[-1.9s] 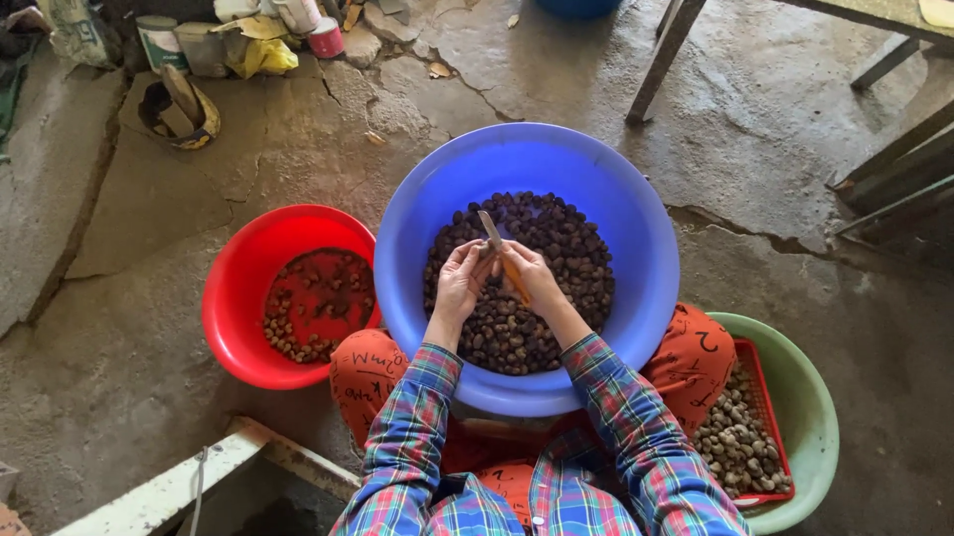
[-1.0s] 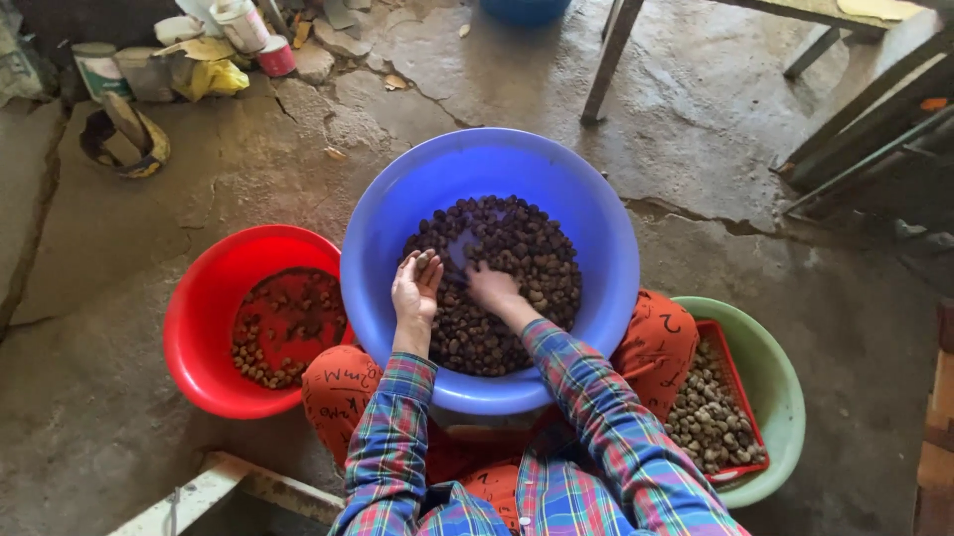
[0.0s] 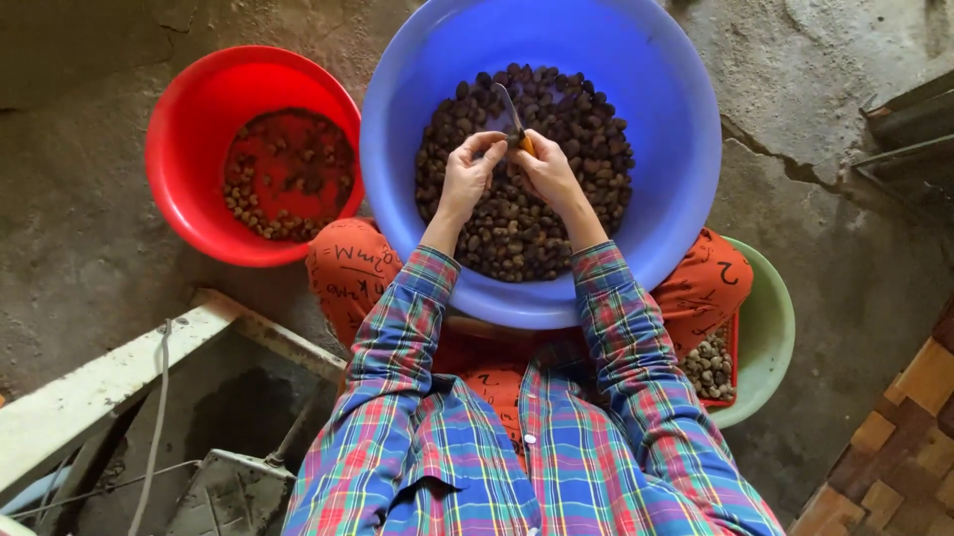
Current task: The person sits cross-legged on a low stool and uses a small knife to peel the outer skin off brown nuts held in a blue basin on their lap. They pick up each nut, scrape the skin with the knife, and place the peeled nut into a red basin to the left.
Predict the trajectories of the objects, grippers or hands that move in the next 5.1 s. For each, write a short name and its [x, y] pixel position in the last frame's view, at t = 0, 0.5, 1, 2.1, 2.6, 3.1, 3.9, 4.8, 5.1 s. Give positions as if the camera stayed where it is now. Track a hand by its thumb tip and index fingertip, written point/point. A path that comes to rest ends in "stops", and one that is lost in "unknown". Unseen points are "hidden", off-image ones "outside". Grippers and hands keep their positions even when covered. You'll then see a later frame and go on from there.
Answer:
small knife with orange handle: [517, 125] [499, 143] [469, 157] [506, 152] [531, 138] [512, 153] [521, 144] [499, 149] [506, 143]
brown nut: [510, 141] [490, 138] [467, 151] [494, 138] [505, 142] [500, 139] [494, 139] [487, 142] [487, 143]
left hand: [503, 145]/[502, 136] [484, 147]/[490, 133] [455, 153]/[460, 153] [483, 142]/[483, 137] [492, 147]/[492, 137] [494, 149]/[490, 132] [484, 145]/[486, 129] [474, 145]/[478, 141] [476, 151]/[477, 140]
right hand: [513, 150]/[512, 150] [498, 158]/[492, 129] [486, 158]/[474, 141] [516, 144]/[503, 129] [543, 132]/[522, 128] [524, 146]/[509, 127] [535, 136]/[515, 128] [510, 160]/[502, 138] [521, 149]/[506, 136]

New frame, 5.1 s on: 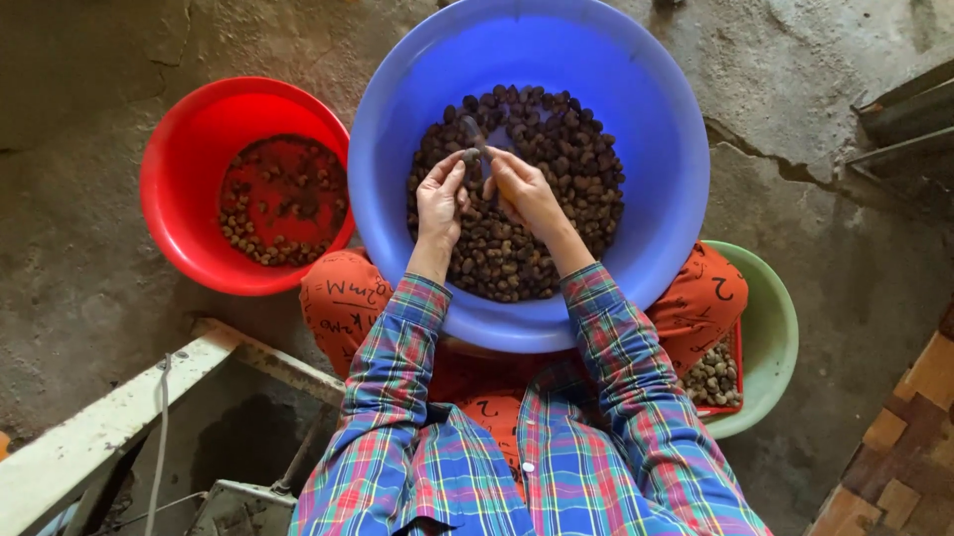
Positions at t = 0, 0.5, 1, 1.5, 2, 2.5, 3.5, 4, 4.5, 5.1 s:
small knife with orange handle: [486, 155] [485, 158] [492, 162] [512, 146] [533, 131] [507, 128] [497, 161] [492, 160] [497, 158] [482, 168]
brown nut: hidden hidden hidden hidden [508, 149] [483, 154] [481, 146] [479, 150] [476, 150] [467, 147]
left hand: [459, 163]/[460, 153] [467, 162]/[466, 154] [468, 163]/[467, 151] [446, 152]/[447, 136] [448, 147]/[455, 165] [477, 163]/[480, 147] [469, 153]/[470, 145] [468, 152]/[469, 151] [465, 150]/[464, 143] [461, 149]/[458, 139]
right hand: [501, 160]/[486, 148] [501, 158]/[486, 147] [502, 155]/[487, 140] [502, 154]/[494, 133] [514, 135]/[510, 142] [518, 133]/[491, 142] [506, 152]/[492, 136] [504, 148]/[487, 141] [508, 148]/[490, 144] [493, 159]/[476, 146]

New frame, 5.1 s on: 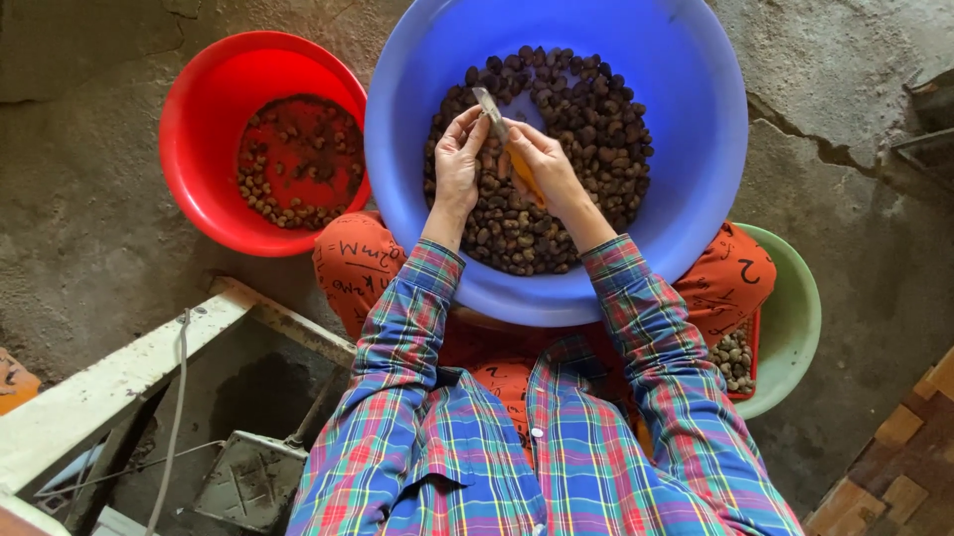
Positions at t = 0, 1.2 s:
small knife with orange handle: [505, 138] [527, 125]
left hand: [484, 118]/[481, 109] [495, 129]/[498, 123]
right hand: [518, 129]/[500, 116] [541, 115]/[517, 115]

